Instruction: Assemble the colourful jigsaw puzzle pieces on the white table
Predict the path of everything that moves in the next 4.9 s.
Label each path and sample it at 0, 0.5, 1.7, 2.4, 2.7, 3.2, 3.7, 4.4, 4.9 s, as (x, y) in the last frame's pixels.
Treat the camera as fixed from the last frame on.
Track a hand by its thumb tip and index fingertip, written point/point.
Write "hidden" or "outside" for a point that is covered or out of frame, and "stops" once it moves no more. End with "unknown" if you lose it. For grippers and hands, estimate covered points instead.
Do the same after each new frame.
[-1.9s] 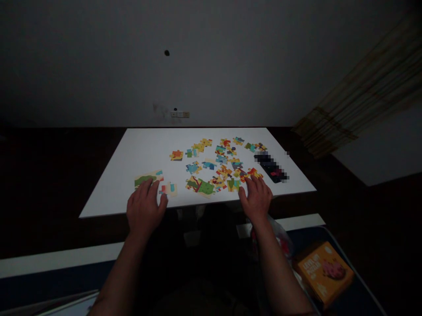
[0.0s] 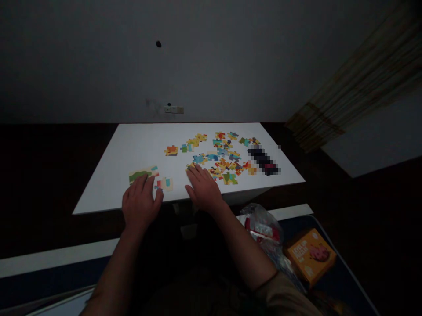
cream puzzle piece with red and teal patches: (164, 184) (164, 184) (166, 183) (172, 182) (173, 182) (174, 182) (174, 183) (177, 184) (176, 181)
left hand: (160, 190)/(155, 177) (163, 189)/(159, 175) (152, 182)/(155, 174) stops
right hand: (189, 187)/(187, 174) (199, 199)/(195, 189) (177, 191)/(175, 183) (183, 188)/(178, 183) (183, 188)/(178, 183) (184, 188)/(178, 183) (183, 189)/(178, 184) (180, 193)/(180, 178) (179, 192)/(183, 175)

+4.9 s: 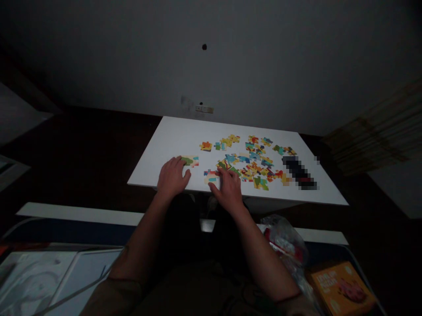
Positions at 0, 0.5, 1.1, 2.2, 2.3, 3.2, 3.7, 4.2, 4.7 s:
right hand: (213, 184)/(218, 169) (213, 184)/(218, 170) (206, 182)/(214, 168) (212, 173)/(212, 162) (214, 174)/(212, 164) (225, 176)/(220, 171) (254, 177)/(243, 166) (248, 179)/(244, 172) (247, 178)/(239, 170)

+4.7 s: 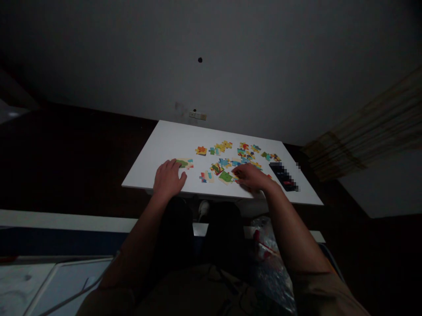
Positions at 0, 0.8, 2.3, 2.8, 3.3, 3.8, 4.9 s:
yellow and orange patterned puzzle piece: (235, 176) (237, 177) (225, 170) (197, 172) (187, 175) stops
right hand: (239, 180)/(233, 173) (245, 183)/(235, 171) (233, 168)/(234, 167) (202, 174)/(206, 167) (192, 177)/(190, 177) (190, 179)/(188, 173) (187, 180)/(197, 165)

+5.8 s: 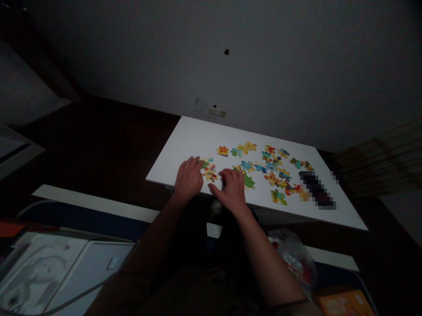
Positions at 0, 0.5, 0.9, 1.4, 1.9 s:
right hand: (212, 185)/(220, 174) (213, 181)/(216, 174) (213, 180)/(213, 177) (208, 177)/(211, 171) (213, 177)/(207, 173)

